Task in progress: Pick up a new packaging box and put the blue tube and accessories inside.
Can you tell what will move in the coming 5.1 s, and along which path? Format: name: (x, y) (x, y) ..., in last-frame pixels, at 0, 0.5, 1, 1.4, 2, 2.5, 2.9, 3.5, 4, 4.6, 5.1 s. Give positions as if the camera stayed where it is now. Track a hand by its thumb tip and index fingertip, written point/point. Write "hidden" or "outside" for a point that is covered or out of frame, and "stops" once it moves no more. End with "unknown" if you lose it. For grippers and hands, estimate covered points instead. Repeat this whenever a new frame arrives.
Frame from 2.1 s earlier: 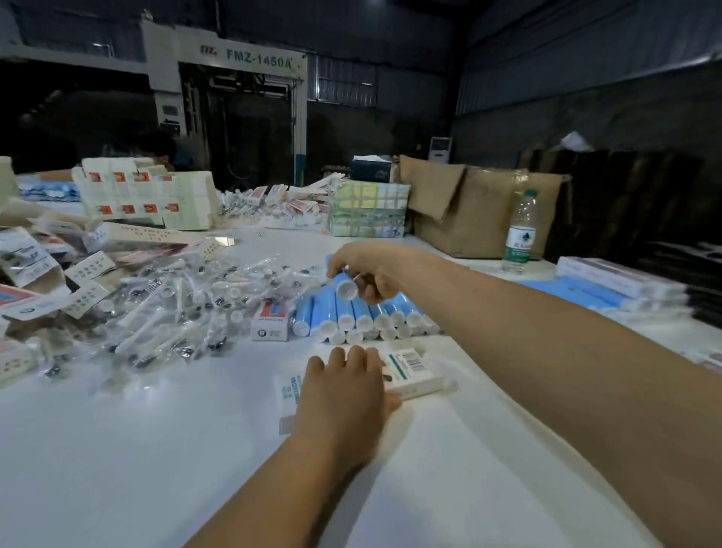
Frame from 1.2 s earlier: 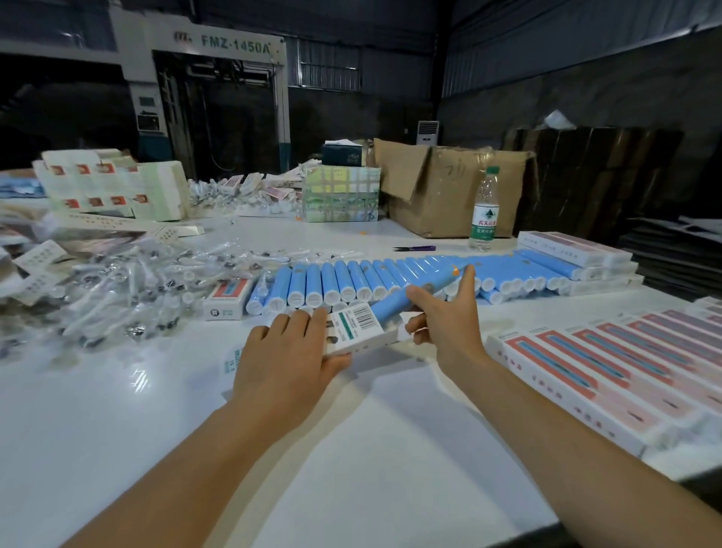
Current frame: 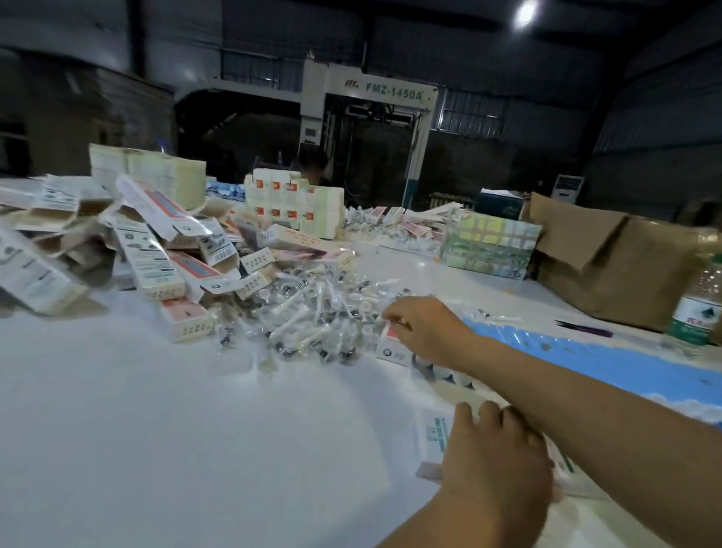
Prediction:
white and pink packaging box: hidden hidden (499, 421) (526, 443) (506, 425) (502, 431) (516, 431) (511, 445) (511, 437) (506, 438) (504, 450)
wrapped white brush head: hidden hidden (636, 399) (614, 420) hidden hidden hidden hidden hidden hidden hidden

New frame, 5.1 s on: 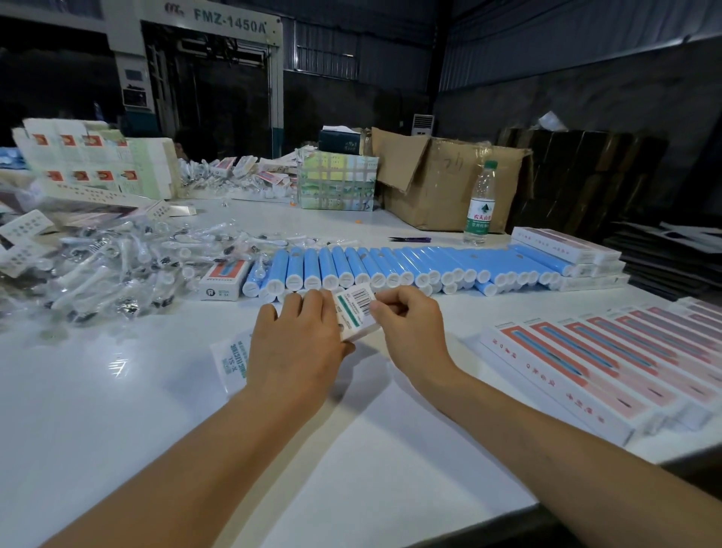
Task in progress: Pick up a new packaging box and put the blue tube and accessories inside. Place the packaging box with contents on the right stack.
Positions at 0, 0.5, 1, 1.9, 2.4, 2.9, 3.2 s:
white and pink packaging box: (299, 337) (308, 318) (322, 321) (567, 370) (491, 348) stops
left hand: (354, 328)/(325, 277) (355, 299)/(322, 275) (302, 274)/(329, 281) (345, 320)/(350, 338) (348, 350)/(345, 369) unknown
right hand: (371, 300)/(371, 303) (391, 281)/(374, 282) (313, 313)/(322, 277) (522, 343)/(524, 321) (353, 330)/(347, 344) unknown

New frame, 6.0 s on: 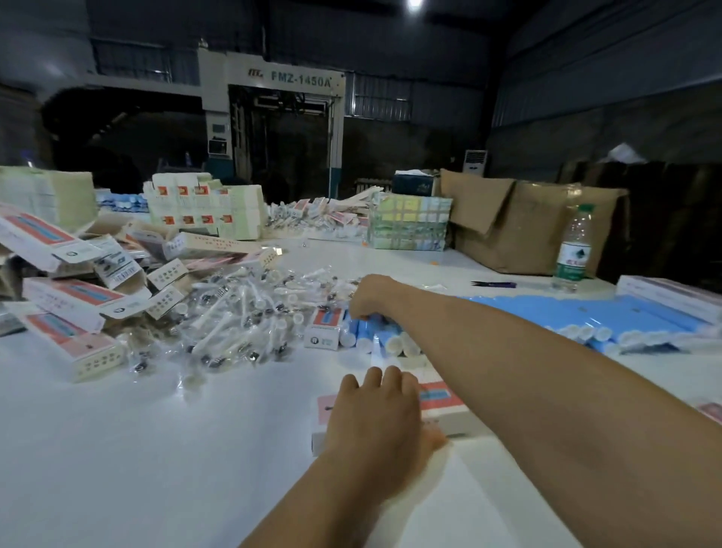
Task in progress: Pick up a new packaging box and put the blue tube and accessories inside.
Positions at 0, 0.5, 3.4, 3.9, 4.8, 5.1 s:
white and pink packaging box: (395, 415) (376, 367) hidden (341, 363) (356, 359) (355, 355)
blue tube: (368, 328) (590, 297) hidden hidden hidden hidden
left hand: (439, 420)/(404, 388) (449, 389)/(413, 342) unknown
right hand: (375, 309)/(373, 313) (590, 278)/(597, 290) unknown

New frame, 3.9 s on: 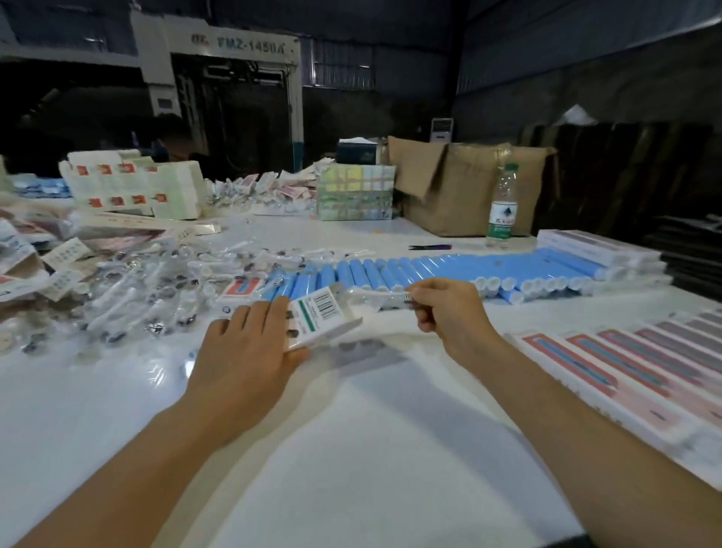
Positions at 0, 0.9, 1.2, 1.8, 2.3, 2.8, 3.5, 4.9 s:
white and pink packaging box: (276, 337) (288, 337) (280, 333) (287, 347) (288, 358) (294, 337) (286, 368) (271, 362)
left hand: (299, 357)/(275, 309) (318, 341)/(293, 293) (314, 331)/(287, 287) (328, 343)/(304, 293) (339, 352)/(314, 299) (337, 334)/(305, 283) (358, 361)/(327, 300) (341, 344)/(305, 289)
right hand: (413, 297)/(406, 296) (386, 289)/(372, 291) (367, 316)/(358, 318) (361, 321)/(368, 287) (363, 319)/(352, 330) (375, 284)/(405, 278) (344, 321)/(345, 327) (353, 321)/(355, 336)

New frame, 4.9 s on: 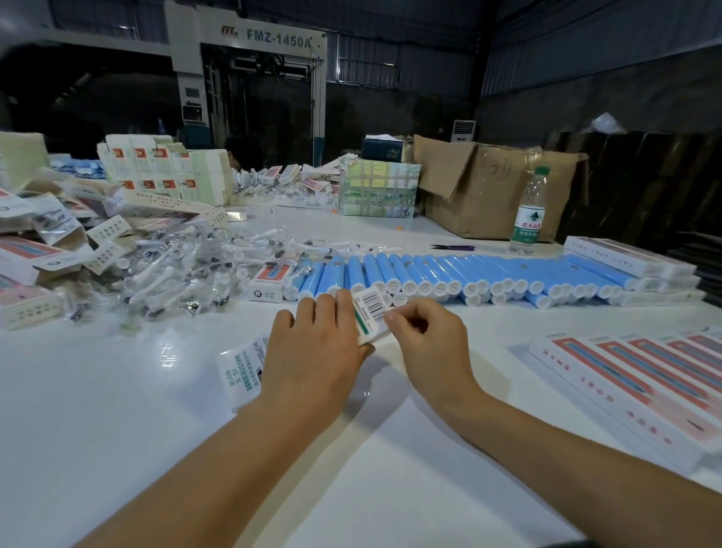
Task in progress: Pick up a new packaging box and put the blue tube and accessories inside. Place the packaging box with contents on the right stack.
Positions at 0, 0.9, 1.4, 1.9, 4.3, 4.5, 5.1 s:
white and pink packaging box: (307, 345) (322, 315) (424, 332) (626, 399) hidden (611, 387) (611, 387)
white and pink packaging box: hidden hidden hidden hidden hidden (290, 354) (295, 373)
left hand: (375, 333)/(343, 277) (295, 251)/(328, 262) (290, 269)/(310, 284) (331, 322)/(344, 330) unknown
right hand: (387, 311)/(390, 325) (339, 323)/(335, 282) (405, 332)/(404, 274) (611, 383)/(609, 355) unknown

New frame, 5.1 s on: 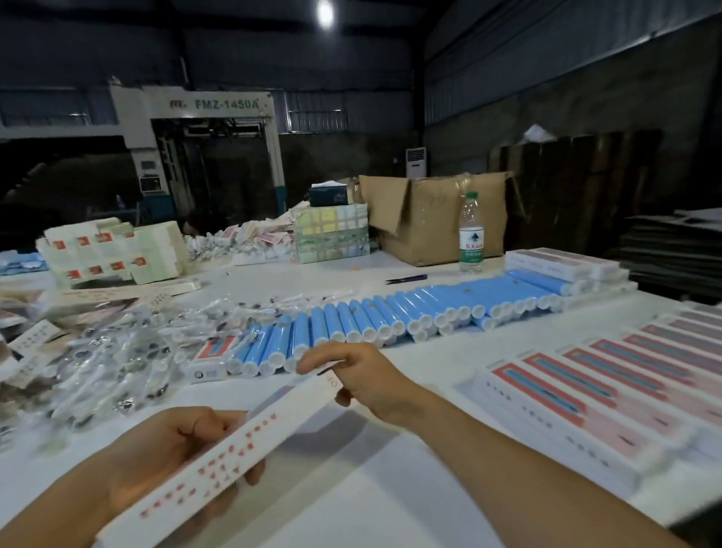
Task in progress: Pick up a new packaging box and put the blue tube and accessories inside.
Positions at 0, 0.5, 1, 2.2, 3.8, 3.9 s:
white and pink packaging box: (226, 463) (274, 411) (264, 437) (242, 429) hidden (229, 419)
right hand: (333, 382)/(297, 373) (326, 384)/(326, 393) (279, 317)/(282, 320) (345, 347)/(331, 357) unknown

